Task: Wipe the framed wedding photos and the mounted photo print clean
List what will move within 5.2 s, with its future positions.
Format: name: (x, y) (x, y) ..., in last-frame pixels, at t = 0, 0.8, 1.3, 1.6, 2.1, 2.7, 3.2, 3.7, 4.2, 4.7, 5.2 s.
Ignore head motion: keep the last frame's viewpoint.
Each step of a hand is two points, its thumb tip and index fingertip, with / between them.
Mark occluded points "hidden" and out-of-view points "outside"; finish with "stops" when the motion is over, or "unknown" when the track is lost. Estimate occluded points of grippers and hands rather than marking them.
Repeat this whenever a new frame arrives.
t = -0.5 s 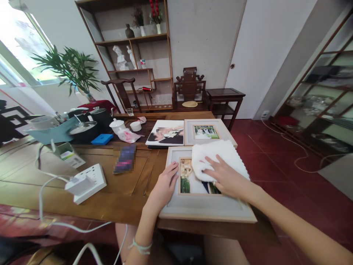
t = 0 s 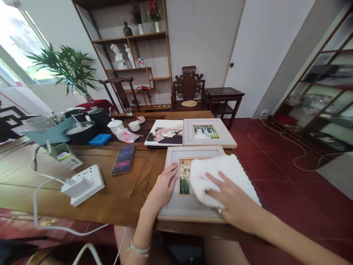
white folded cloth: (222, 181) (229, 203) (214, 150) (216, 177) (208, 160) (196, 191) (232, 181) (191, 146) (214, 152) (237, 178) (228, 173)
right hand: (224, 207)/(202, 193) (241, 240)/(203, 227) (211, 166)/(197, 158) (219, 201)/(197, 193) (206, 179)/(191, 168) (186, 222)/(174, 210) (245, 202)/(227, 199) (189, 157)/(181, 158) (217, 167)/(201, 164) (238, 198)/(213, 189) (227, 193)/(207, 182)

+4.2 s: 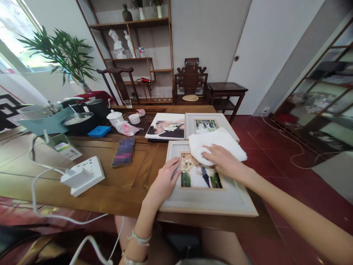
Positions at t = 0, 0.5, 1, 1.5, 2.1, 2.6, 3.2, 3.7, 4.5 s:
white folded cloth: (216, 146) (240, 173) (230, 167) (226, 161) (222, 153) (222, 182) (214, 149) (218, 189) (204, 177)
right hand: (219, 161)/(202, 158) (240, 191)/(215, 183) (228, 187)/(209, 175) (220, 180)/(204, 170) (213, 170)/(201, 160) (218, 208)/(196, 198) (206, 163)/(196, 154) (214, 218)/(194, 207) (191, 199)/(180, 189)

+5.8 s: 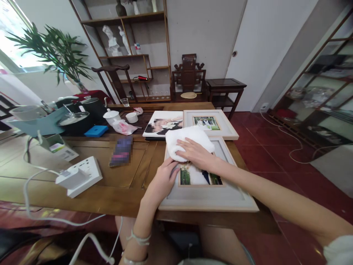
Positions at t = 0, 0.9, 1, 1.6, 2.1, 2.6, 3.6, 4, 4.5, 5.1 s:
white folded cloth: (189, 143) (219, 143) (219, 143) (232, 176) (220, 147) (225, 177) (228, 178) (221, 145) (227, 198) (216, 144)
left hand: (179, 167)/(184, 163) (179, 167)/(183, 160) stops
right hand: (186, 154)/(176, 153) (221, 155)/(207, 150) (217, 158)/(205, 152) (228, 194)/(213, 186) (212, 161)/(201, 156) (219, 198)/(202, 189) (231, 203)/(210, 189) (218, 160)/(202, 154) (242, 233)/(206, 223) (212, 161)/(196, 155)

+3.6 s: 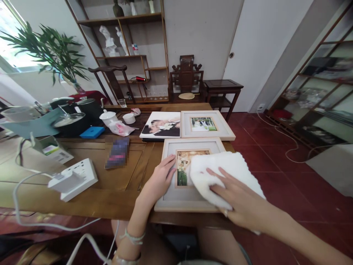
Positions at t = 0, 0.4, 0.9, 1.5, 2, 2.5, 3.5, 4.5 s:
white folded cloth: (224, 180) (218, 146) (224, 200) (212, 145) (209, 191) (203, 155) (193, 183) (227, 111)
left hand: (175, 168)/(179, 159) (175, 168)/(178, 158) (174, 167)/(179, 158) (173, 167)/(179, 159) (173, 167)/(180, 159) (173, 167)/(179, 159) (169, 162)/(175, 156) (177, 170)/(179, 163)
right hand: (227, 204)/(206, 191) (215, 161)/(199, 155) (237, 234)/(202, 225) (209, 162)/(193, 156) (218, 220)/(188, 210) (200, 173)/(183, 167) (184, 207)/(171, 198) (224, 136)/(213, 135)

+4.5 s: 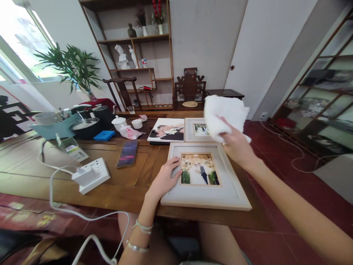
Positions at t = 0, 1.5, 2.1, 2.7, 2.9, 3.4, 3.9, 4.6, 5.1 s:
white folded cloth: (225, 118) (219, 155) (219, 146) (225, 187) (219, 161) (220, 163) (222, 167) (223, 183) (215, 147)
right hand: (224, 140)/(214, 139) (220, 171)/(206, 167) (218, 161)/(204, 152) (235, 211)/(206, 201) (218, 178)/(203, 169) (220, 180)/(203, 175) (217, 184)/(203, 172) (227, 205)/(205, 195) (213, 162)/(201, 155)

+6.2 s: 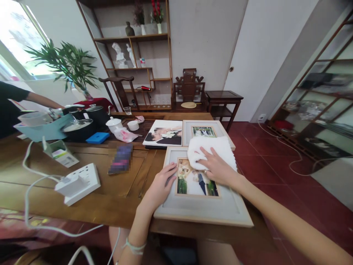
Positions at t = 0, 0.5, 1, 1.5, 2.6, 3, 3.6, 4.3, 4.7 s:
white folded cloth: (212, 154) (213, 194) (207, 153) (208, 195) (227, 190) (248, 126) (193, 153) (219, 152) (232, 177)
right hand: (209, 171)/(195, 163) (219, 225)/(193, 213) (206, 171)/(190, 165) (218, 222)/(192, 211) (235, 220)/(210, 218) (237, 143)/(239, 139) (205, 167)/(189, 167) (221, 165)/(208, 160) (230, 198)/(212, 191)

